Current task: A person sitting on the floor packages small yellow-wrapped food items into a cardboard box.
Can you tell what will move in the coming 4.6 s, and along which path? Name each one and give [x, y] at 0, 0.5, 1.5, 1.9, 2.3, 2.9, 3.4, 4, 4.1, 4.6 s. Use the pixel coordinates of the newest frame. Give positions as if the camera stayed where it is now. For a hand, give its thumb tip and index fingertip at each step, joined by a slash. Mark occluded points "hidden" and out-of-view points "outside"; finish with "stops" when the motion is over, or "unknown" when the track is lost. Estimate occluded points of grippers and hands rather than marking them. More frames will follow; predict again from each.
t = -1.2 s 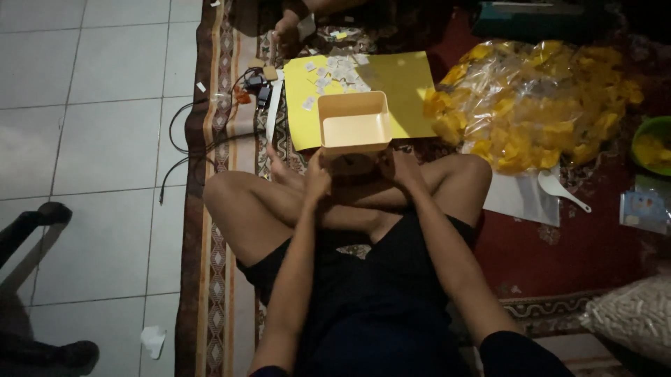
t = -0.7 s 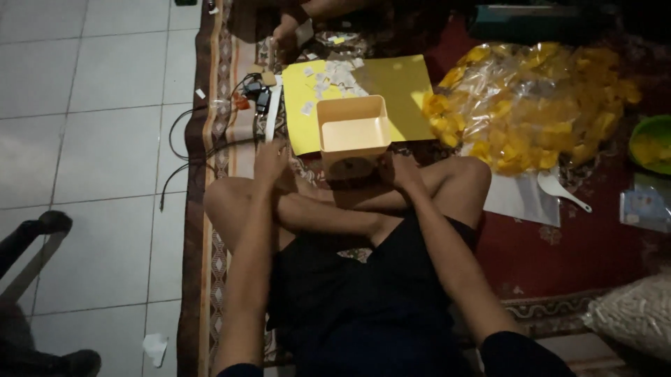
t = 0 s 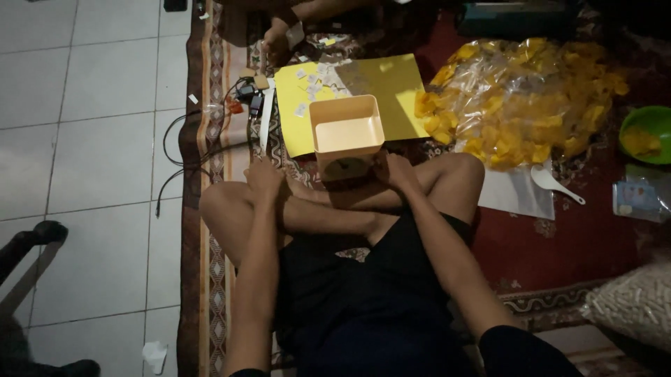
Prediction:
left hand: [282, 171]/[271, 165] [283, 172]/[267, 172] [294, 170]/[285, 167] [294, 168]/[286, 166] [295, 163]/[290, 165] [296, 159]/[294, 141] [297, 159]/[295, 148] [297, 159]/[295, 154] [296, 159]/[295, 154] [294, 164]/[290, 149]
right hand: [373, 164]/[381, 172] [373, 160]/[381, 172] [373, 162]/[381, 171] [373, 159]/[382, 169] [375, 162]/[383, 168] [375, 157]/[378, 164] [375, 160]/[381, 163] [377, 158]/[380, 159] [378, 159]/[381, 156] [464, 152]/[468, 152]

